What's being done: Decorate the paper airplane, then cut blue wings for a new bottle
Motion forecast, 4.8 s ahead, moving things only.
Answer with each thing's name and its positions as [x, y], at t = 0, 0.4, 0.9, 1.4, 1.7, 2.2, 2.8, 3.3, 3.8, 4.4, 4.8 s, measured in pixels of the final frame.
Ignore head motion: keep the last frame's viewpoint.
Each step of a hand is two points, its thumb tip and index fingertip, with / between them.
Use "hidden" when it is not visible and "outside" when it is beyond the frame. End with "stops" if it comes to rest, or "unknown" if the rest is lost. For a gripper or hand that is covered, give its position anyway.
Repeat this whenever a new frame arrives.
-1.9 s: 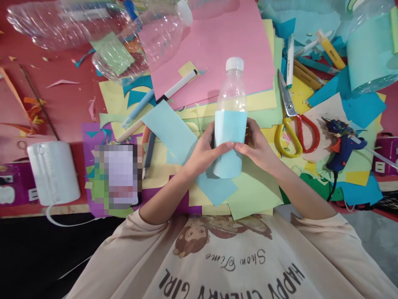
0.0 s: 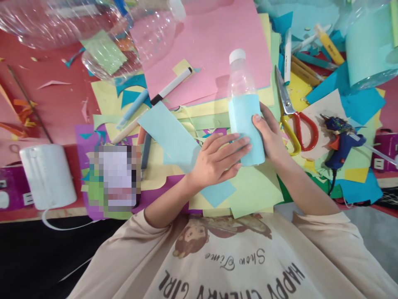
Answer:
small plastic bottle wrapped in blue paper: [244, 112] [251, 108] [236, 122] [228, 127] [228, 126] [228, 129] [228, 129] [227, 129] [227, 130] [251, 81] [255, 54]
light blue paper strip: [185, 153] [185, 153] [185, 153] [185, 153] [185, 153] [185, 153] [185, 153] [185, 153] [185, 153] [193, 155] [196, 153]
left hand: [241, 165]/[256, 147] [244, 177]/[255, 162] [234, 160]/[242, 128] [229, 150]/[238, 124] [231, 149]/[234, 117] [235, 178]/[238, 147] [237, 173]/[240, 143] [230, 199]/[238, 168] [166, 160]/[168, 146] [168, 151]/[169, 137] [170, 142]/[168, 125]
right hand: [254, 115]/[250, 103] [259, 110]/[257, 103] [247, 127]/[245, 109] [237, 137]/[237, 111] [236, 140]/[233, 109] [238, 139]/[236, 108] [239, 140]/[237, 109] [230, 159]/[243, 118] [235, 170]/[229, 144] [262, 130]/[274, 94] [271, 99]/[273, 77]

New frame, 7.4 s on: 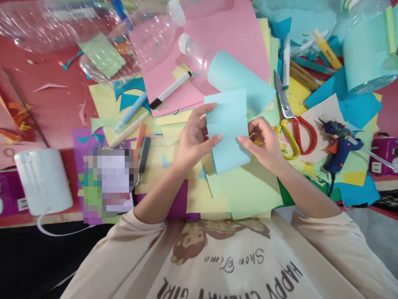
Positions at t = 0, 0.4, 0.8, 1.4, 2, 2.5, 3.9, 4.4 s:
light blue paper strip: [228, 131] [229, 142] [231, 149] [231, 152] [232, 154] stops
left hand: [225, 138]/[215, 109] [227, 143]/[210, 97] [232, 145]/[222, 108] [225, 133]/[219, 123] [226, 137]/[223, 128] [225, 137]/[224, 130] [225, 135]/[230, 129] [225, 134]/[230, 131]
right hand: [237, 138]/[251, 136] [242, 135]/[245, 129] [237, 138]/[241, 135] [237, 137]/[243, 138] [240, 134]/[243, 132] [240, 134]/[245, 136] [241, 132]/[247, 138] [241, 132]/[247, 139]

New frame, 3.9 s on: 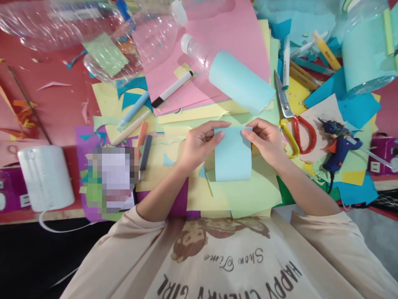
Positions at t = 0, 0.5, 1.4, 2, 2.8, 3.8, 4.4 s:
light blue paper strip: [233, 154] [233, 154] [230, 162] [232, 158] [250, 120] [245, 111] [243, 110]
left hand: [225, 133]/[230, 128] [226, 133]/[230, 129] [228, 138]/[233, 135] [230, 143]/[234, 123] [222, 138]/[220, 113] [213, 120]/[199, 106] [206, 120]/[205, 119]
right hand: [242, 130]/[247, 137] [242, 130]/[247, 137] [237, 136]/[243, 144] [239, 133]/[249, 141] [282, 102]/[286, 120] [281, 106]/[279, 119] [279, 106]/[279, 120]

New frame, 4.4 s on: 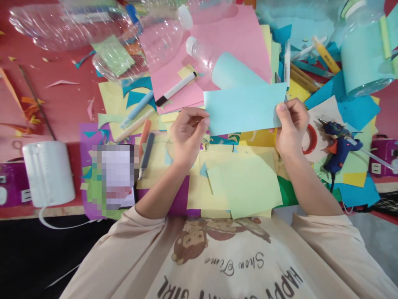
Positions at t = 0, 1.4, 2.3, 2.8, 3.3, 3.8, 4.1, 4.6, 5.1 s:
light blue paper strip: [245, 109] [248, 106] [254, 107] [254, 108] [251, 107] [241, 153] [239, 158] [239, 142] [239, 145]
white marker with black tip: [177, 88] [177, 88] [177, 88] [177, 88] [177, 88] [177, 88] [177, 88] [177, 88] [171, 94]
left hand: [209, 118]/[208, 117] [215, 125]/[211, 100] [221, 130]/[215, 99] [223, 136]/[217, 96] [220, 135]/[212, 92] [209, 121]/[218, 122] [236, 156]/[242, 153] [246, 184]/[259, 165] [248, 187]/[261, 169]
right hand: [280, 105]/[280, 119] [284, 102]/[283, 117] [290, 100]/[290, 115] [293, 97]/[286, 112] [286, 99]/[284, 112] [250, 131]/[259, 138] [242, 131]/[244, 136] [240, 120]/[241, 121] [176, 97]/[169, 93]

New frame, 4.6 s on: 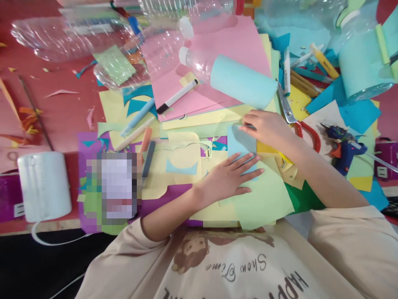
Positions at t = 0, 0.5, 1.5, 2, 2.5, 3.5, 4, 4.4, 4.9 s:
white marker with black tip: [178, 96] [172, 102] [259, 107] [253, 122] [268, 136] [262, 137] [261, 137] [268, 131] [270, 144]
black marker cap: [162, 109] [162, 109] [248, 104] [239, 118] [241, 110] stops
left hand: [250, 191]/[263, 171] [252, 194]/[265, 175] [249, 183]/[262, 169] [248, 183]/[262, 169] [235, 159]/[242, 150] [218, 141]/[222, 130] [239, 172]/[242, 176] [241, 175]/[246, 177] [236, 176]/[253, 175]
right hand: [242, 126]/[243, 126] [178, 105]/[170, 101] [250, 109]/[245, 106] [235, 123]/[246, 118] [260, 136]/[265, 98] [254, 135]/[262, 102] [252, 137]/[260, 105] [265, 126]/[262, 110] [250, 144]/[245, 136]

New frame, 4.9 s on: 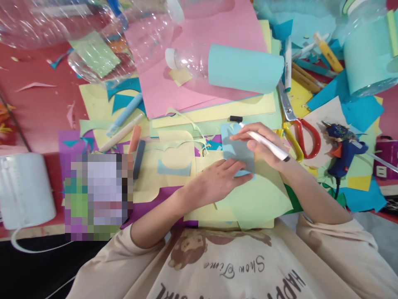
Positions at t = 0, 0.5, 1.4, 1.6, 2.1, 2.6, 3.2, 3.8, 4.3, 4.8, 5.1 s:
white marker with black tip: [269, 145] [250, 144] [248, 146] [250, 145] [268, 133] [249, 144] [248, 143] [253, 138] [258, 135] [262, 133] [266, 131]
left hand: [233, 176]/[250, 175] [234, 177]/[251, 174] [231, 166]/[234, 163] [229, 163]/[228, 141] [224, 153]/[224, 127] [223, 153]/[222, 120] [223, 154]/[222, 121] [224, 153]/[222, 121] [223, 153]/[222, 121] [224, 152]/[225, 129] [223, 152]/[224, 133]
right hand: [247, 145]/[242, 135] [240, 150]/[230, 133] [239, 149]/[228, 136] [240, 149]/[229, 134] [251, 133]/[245, 128] [234, 146]/[233, 146] [235, 145]/[232, 145] [239, 140]/[237, 139] [244, 136]/[242, 134] [247, 134]/[247, 134] [249, 132]/[250, 134]

